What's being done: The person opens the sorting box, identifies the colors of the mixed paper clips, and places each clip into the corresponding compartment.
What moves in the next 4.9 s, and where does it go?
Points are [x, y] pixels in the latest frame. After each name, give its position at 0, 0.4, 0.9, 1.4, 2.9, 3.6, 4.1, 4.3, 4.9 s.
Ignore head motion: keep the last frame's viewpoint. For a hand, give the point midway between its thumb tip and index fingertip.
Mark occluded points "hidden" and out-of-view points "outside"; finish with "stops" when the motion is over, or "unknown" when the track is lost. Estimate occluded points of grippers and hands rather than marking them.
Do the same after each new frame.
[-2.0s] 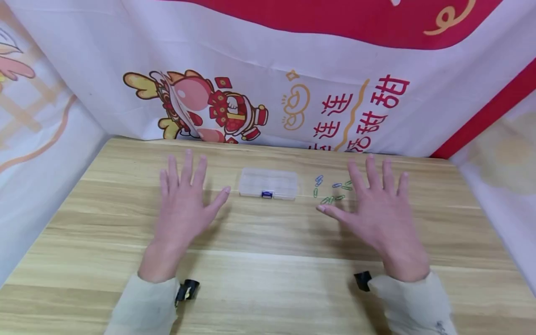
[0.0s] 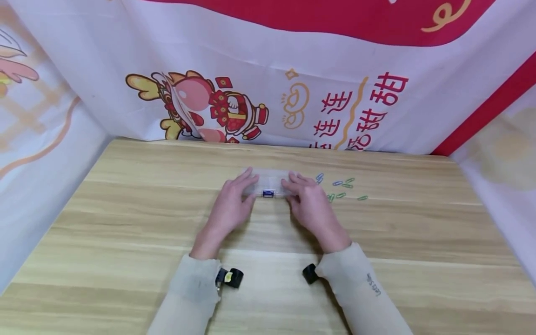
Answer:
right hand: [280, 189] [281, 189] [281, 188] [281, 188] [275, 188] [277, 190] [277, 191] [278, 192] [285, 202]

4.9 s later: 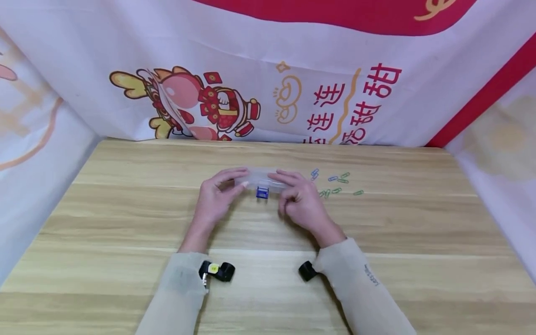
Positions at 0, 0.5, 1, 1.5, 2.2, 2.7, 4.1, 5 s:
right hand: [279, 200] [272, 184] [278, 190] [278, 189] [278, 189] [298, 167] [286, 168] [324, 172]

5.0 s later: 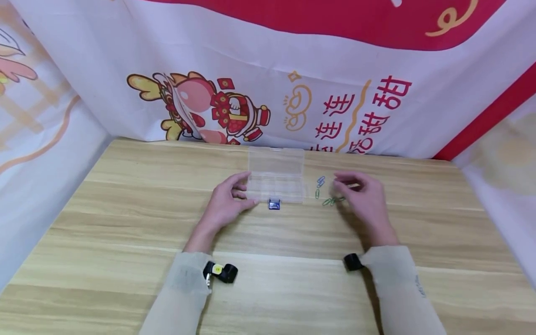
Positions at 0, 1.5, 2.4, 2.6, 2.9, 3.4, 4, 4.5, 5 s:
green paper clip: hidden [364, 200] [367, 197] [367, 197] [368, 196] [359, 190] [331, 185] [309, 185] [301, 188]
right hand: [331, 179] [362, 199] [366, 194] [366, 193] [366, 192] [357, 188] [329, 183] [307, 185] [301, 188]

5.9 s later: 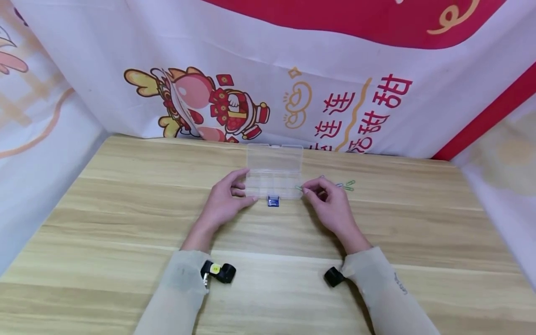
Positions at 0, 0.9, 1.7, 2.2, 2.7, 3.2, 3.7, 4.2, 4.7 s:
right hand: [300, 188] [299, 189] [299, 188] [315, 184] [342, 192] [341, 198] [343, 194] [344, 192] [345, 189]

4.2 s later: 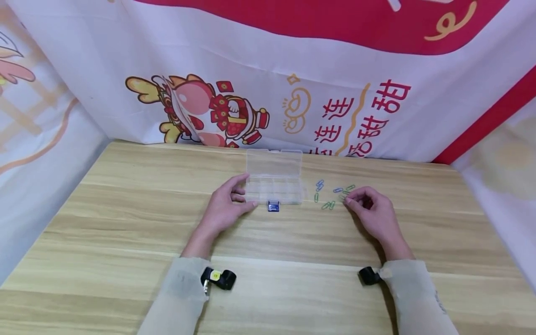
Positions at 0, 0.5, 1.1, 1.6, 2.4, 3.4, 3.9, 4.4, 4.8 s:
green paper clip: [344, 200] [345, 197] [330, 192] [307, 193] [294, 200] stops
right hand: [344, 196] [345, 193] [329, 192] [308, 194] [302, 194] [327, 193] stops

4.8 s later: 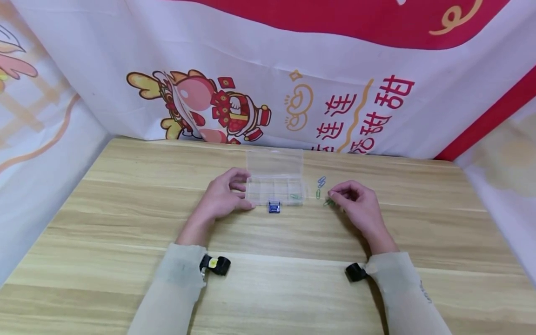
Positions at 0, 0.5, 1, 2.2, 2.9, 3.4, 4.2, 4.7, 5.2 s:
green paper clip: [331, 203] [331, 203] [331, 203] [338, 188] [308, 189] [301, 190] [294, 197] stops
right hand: [327, 191] [327, 191] [333, 194] [336, 187] [309, 190] [302, 192] [303, 191] [333, 189] [326, 199]

